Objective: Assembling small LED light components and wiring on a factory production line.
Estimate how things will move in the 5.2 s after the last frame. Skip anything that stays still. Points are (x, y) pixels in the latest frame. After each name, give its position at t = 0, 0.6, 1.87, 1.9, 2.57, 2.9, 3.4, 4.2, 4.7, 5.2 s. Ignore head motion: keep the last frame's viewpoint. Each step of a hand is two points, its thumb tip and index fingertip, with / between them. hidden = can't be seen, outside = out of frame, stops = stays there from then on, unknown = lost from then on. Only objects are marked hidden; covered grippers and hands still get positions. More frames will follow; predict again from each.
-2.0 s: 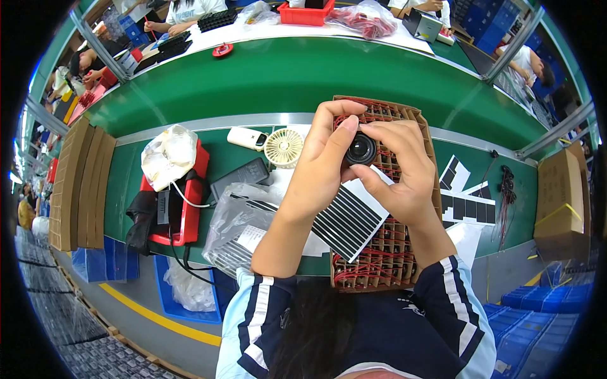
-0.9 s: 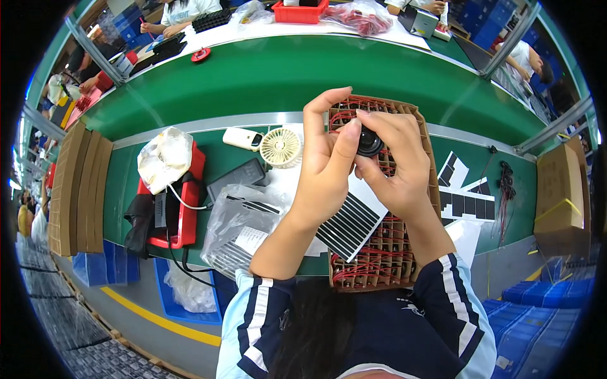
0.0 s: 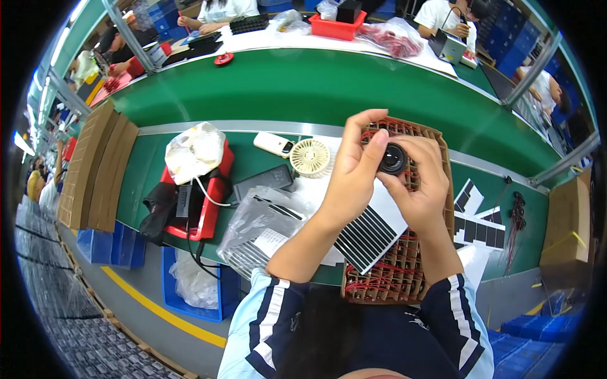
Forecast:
round black speaker with red wire: (392, 158) (388, 157) (257, 131) (255, 131) (258, 125) (293, 139) (281, 128) (347, 134) (364, 143) (367, 147)
left hand: (384, 135)/(385, 115) (396, 161)/(400, 128) (227, 112)/(265, 124) (229, 110)/(263, 126) (235, 121)/(265, 113) (267, 135)/(303, 124) (257, 104)/(296, 117) (326, 101)/(344, 124) (346, 110)/(357, 132) (352, 113)/(358, 136)
right hand: (384, 173)/(400, 142) (380, 175)/(391, 148) (407, 214)/(409, 210) (405, 214)/(406, 209) (467, 190)/(471, 188) (472, 198)/(475, 201) (471, 193)/(473, 195) (414, 147)/(414, 144) (384, 142)/(378, 136) (379, 150)/(383, 136)

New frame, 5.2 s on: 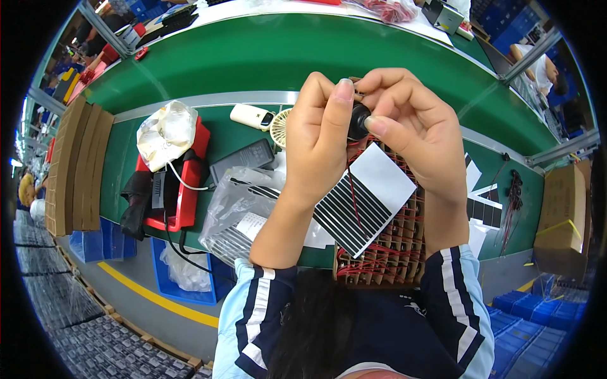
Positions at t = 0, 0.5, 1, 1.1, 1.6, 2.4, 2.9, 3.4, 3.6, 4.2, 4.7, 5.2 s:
round black speaker with red wire: (358, 121) (367, 117) (515, 177) (517, 186) hidden hidden hidden hidden hidden hidden hidden hidden
round black speaker with red wire: hidden hidden hidden hidden hidden hidden (410, 137) (394, 124) (389, 122) (362, 200) (363, 215) (371, 187)
left hand: (337, 79)/(346, 107) (354, 80)/(357, 105) (390, 148)/(382, 137) (399, 152)/(392, 143) (394, 153)/(385, 144) (402, 136)/(406, 131) (411, 152)/(407, 118) (396, 121)/(404, 116) (389, 126)/(395, 120) (365, 212)/(367, 188) (364, 228)/(367, 205) (379, 200)/(374, 178)
right hand: (373, 125)/(379, 107) (374, 123)/(375, 90) (501, 180)/(496, 185) (523, 189)/(520, 192) (432, 170)/(436, 161) (404, 181)/(409, 162) (442, 198)/(443, 195) (396, 203)/(394, 193) (358, 174)/(360, 170) (351, 180)/(353, 171) (355, 179)/(352, 175) (465, 144)/(463, 137)

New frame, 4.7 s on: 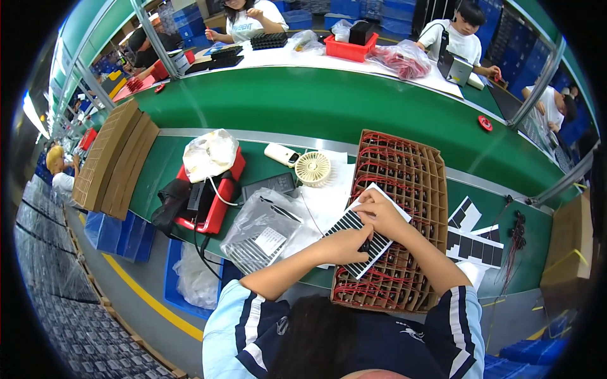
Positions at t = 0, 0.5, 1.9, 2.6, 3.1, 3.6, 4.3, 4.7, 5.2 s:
round black speaker with red wire: (364, 244) (369, 216) (375, 152) (375, 154) (376, 157) (374, 153) stops
left hand: (364, 255)/(368, 237) (374, 226)/(372, 209) (377, 167)/(367, 140) (379, 170)/(372, 143) (381, 170)/(374, 147) (372, 158)/(367, 143) (364, 143)/(367, 138) (369, 145)/(362, 136) (369, 143)/(364, 140)
right hand: (360, 214)/(358, 210) (445, 178)/(444, 172) (391, 162)/(388, 158) (389, 160)/(389, 159) (389, 166)/(394, 152) (386, 165)/(391, 161) (385, 163)/(388, 161) (384, 166)/(390, 164) (382, 162)/(388, 159)

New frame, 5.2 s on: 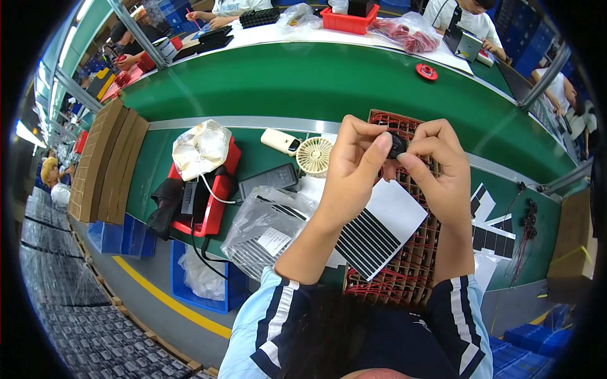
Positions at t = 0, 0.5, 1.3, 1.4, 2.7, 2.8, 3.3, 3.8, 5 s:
round black speaker with red wire: (394, 145) (390, 147) (387, 154) (387, 148) (388, 150) (387, 150) (382, 141) (387, 142) (387, 146)
left hand: (389, 139)/(381, 133) (391, 142)/(380, 136) (378, 135)/(380, 138) (389, 136)/(385, 137) (371, 127)/(384, 138) (370, 127)/(382, 137) (388, 136)/(375, 127) (377, 126)/(373, 130) (378, 127)/(376, 129)
right hand: (404, 162)/(410, 157) (399, 164)/(416, 158) (397, 173)/(408, 168) (398, 168)/(409, 165) (398, 168)/(407, 165) stops

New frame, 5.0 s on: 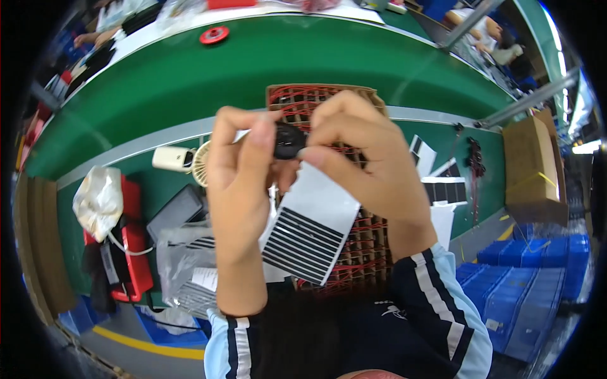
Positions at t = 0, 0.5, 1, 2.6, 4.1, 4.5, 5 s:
round black speaker with red wire: (287, 141) (281, 134) (288, 137) (292, 136) (282, 125) (296, 134) (297, 135)
left hand: (265, 120)/(266, 121) (254, 112)/(251, 126) (265, 115)/(265, 128) (293, 136)/(291, 115) (297, 131)/(266, 106) (289, 136)/(277, 118) (293, 129)/(292, 124)
right hand: (307, 161)/(318, 153) (305, 147)/(311, 140) (308, 140)/(319, 138) (301, 159)/(304, 117) (314, 166)/(325, 159) (317, 148)/(327, 146) (315, 148)/(330, 141)

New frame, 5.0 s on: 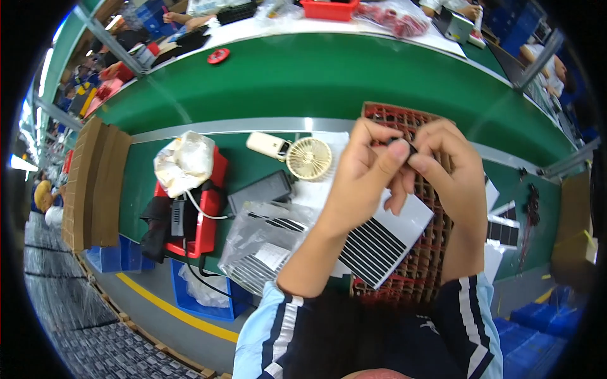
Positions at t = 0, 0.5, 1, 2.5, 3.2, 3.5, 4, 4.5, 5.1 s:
round black speaker with red wire: (401, 149) (405, 152) (399, 141) (403, 155) (413, 167) (404, 166) (403, 172) (391, 170) (396, 174)
left hand: (402, 143)/(398, 139) (402, 142)/(393, 140) (404, 144)/(388, 123) (376, 134)/(379, 103) (396, 143)/(405, 110) (391, 141)/(399, 113) (399, 151)/(418, 128) (416, 172)/(411, 137) (422, 185)/(408, 120)
right hand: (413, 162)/(425, 159) (413, 159)/(423, 160) (409, 160)/(419, 154) (391, 180)/(406, 131) (393, 191)/(415, 144) (391, 188)/(400, 145) (392, 196)/(396, 147) (393, 194)/(388, 151) (394, 191)/(388, 153)

